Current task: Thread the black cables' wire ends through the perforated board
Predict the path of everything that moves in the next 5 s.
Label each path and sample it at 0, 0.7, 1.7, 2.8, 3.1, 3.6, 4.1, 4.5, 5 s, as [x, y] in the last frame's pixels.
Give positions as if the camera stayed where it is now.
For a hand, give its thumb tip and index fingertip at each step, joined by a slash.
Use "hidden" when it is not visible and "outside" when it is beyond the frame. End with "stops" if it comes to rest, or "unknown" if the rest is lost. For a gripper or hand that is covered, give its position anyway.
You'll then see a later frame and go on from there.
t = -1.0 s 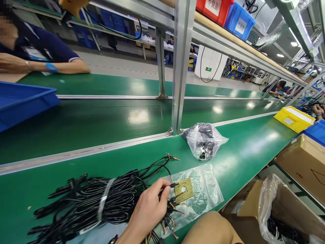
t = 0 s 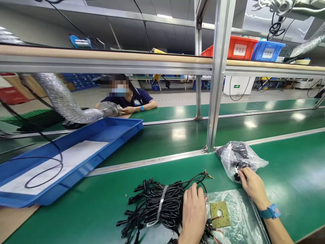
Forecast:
black cable with stripped wire ends: [203, 185] [208, 180] [211, 210] [212, 208] [212, 210] [214, 212] [213, 208] stops
left hand: [200, 196]/[202, 192] [205, 198]/[213, 185] [206, 210]/[208, 219] [207, 209]/[208, 215] [207, 210]/[209, 219] [208, 211]/[208, 220] [210, 205]/[206, 218] [207, 210]/[208, 212] [207, 209]/[205, 219]
right hand: [240, 172]/[239, 175] [235, 178]/[234, 177] [234, 176]/[232, 173] [224, 192]/[220, 198] [223, 193]/[219, 198] [223, 193]/[220, 199] [220, 202]/[219, 209] [219, 201]/[220, 209] [220, 199]/[219, 206]

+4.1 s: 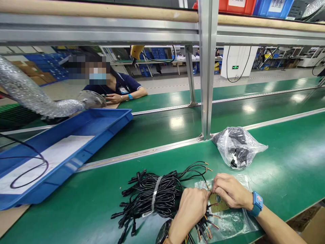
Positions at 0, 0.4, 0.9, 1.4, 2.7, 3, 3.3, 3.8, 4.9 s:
black cable with stripped wire ends: [209, 194] [209, 194] [209, 194] [209, 194] [209, 194] [208, 186] [208, 189] [210, 191] [212, 192]
small black cable sleeve: hidden hidden hidden hidden hidden [221, 173] [218, 175] [216, 182] [213, 191]
left hand: [206, 191]/[203, 202] [203, 196]/[205, 198] [204, 194]/[202, 203] [204, 195]/[204, 201] [206, 195]/[203, 205] [206, 188]/[208, 190] [210, 190]/[210, 184] [209, 200]/[212, 200] [210, 193]/[210, 205]
right hand: [216, 190]/[215, 196] [214, 189]/[217, 195] [216, 187]/[216, 193] [219, 181]/[217, 187] [218, 182]/[216, 187] [220, 174]/[218, 173] [218, 177]/[213, 174] [218, 184]/[215, 182] [213, 192]/[211, 193]

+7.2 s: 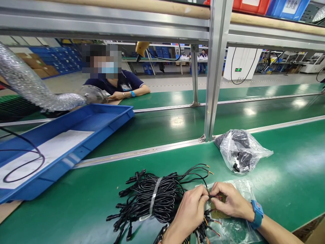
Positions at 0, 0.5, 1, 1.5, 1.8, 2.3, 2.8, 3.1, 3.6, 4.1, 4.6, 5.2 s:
black cable with stripped wire ends: hidden hidden hidden hidden hidden [205, 184] [205, 186] [208, 197] [208, 198] stops
left hand: [204, 195]/[205, 203] [205, 196]/[208, 202] [203, 196]/[204, 206] [203, 194]/[205, 202] [202, 195]/[205, 203] [203, 200]/[205, 208] [202, 188]/[208, 182] [200, 198]/[206, 203] [203, 198]/[207, 205] [203, 198]/[204, 206] [197, 200]/[202, 205] [197, 199]/[204, 202]
right hand: [214, 200]/[213, 201] [213, 200]/[211, 201] [212, 202]/[210, 202] [211, 200]/[209, 197] [212, 200]/[209, 201] [220, 188]/[219, 181] [232, 166]/[231, 168] [235, 163]/[233, 161] [223, 189]/[224, 193] [219, 188]/[213, 191] [217, 199]/[209, 201] [216, 196]/[209, 199]

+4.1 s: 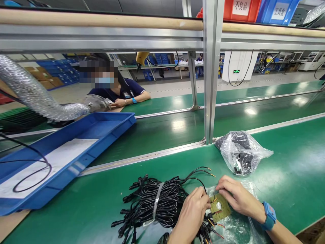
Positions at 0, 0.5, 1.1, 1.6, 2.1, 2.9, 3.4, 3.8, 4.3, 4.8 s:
yellow-green square perforated board: [220, 207] [217, 209] [218, 208] [220, 207] [220, 208] [217, 199] [217, 196] [217, 196] [217, 197] [218, 199]
left hand: [206, 201]/[207, 209] [199, 203]/[205, 208] [200, 202]/[207, 205] [201, 201]/[206, 206] [203, 200]/[207, 207] [204, 201]/[206, 208] [202, 201]/[205, 209] [203, 201]/[207, 206] [199, 200]/[206, 207] [198, 203]/[206, 208]
right hand: [221, 191]/[216, 193] [220, 201]/[212, 204] [218, 198]/[212, 202] [217, 189]/[214, 194] [222, 192]/[217, 193] [221, 192]/[221, 194] [220, 203]/[212, 202] [221, 204]/[212, 205] [221, 200]/[212, 198] [222, 189]/[217, 188]

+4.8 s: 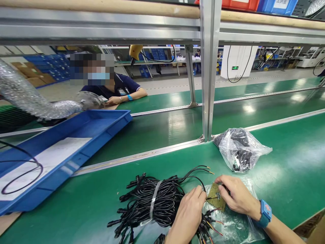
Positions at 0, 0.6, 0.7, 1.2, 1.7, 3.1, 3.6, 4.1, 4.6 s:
small black cable sleeve: hidden hidden hidden [215, 190] [215, 190] [211, 195] [209, 195] [209, 196] [208, 198]
left hand: [196, 201]/[204, 206] [201, 199]/[207, 202] [202, 198]/[209, 199] [210, 199]/[210, 201] [210, 197]/[211, 203] [204, 197]/[207, 203] [203, 194]/[205, 203] [202, 195]/[203, 204] [201, 197]/[202, 206]
right hand: [221, 187]/[216, 186] [218, 184]/[215, 183] [218, 182]/[216, 184] [217, 192]/[212, 187] [215, 192]/[214, 191] [212, 198]/[211, 197] [211, 198]/[210, 199] [212, 201]/[210, 201] [211, 201]/[209, 202]

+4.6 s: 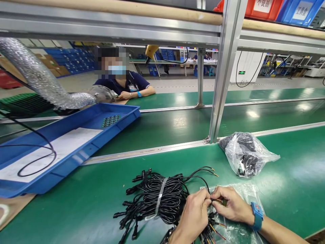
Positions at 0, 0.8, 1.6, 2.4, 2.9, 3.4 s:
black cable with stripped wire ends: hidden hidden hidden [206, 187] [212, 204] [213, 194]
left hand: [205, 198]/[206, 207] [204, 198]/[206, 204] [202, 196]/[205, 203] [204, 206]/[208, 214] [203, 193]/[209, 192] [207, 193]/[211, 199]
right hand: [215, 203]/[213, 204] [214, 204]/[213, 204] [213, 202]/[211, 202] [238, 167]/[240, 173] [241, 164]/[240, 163] [226, 181]/[227, 182]

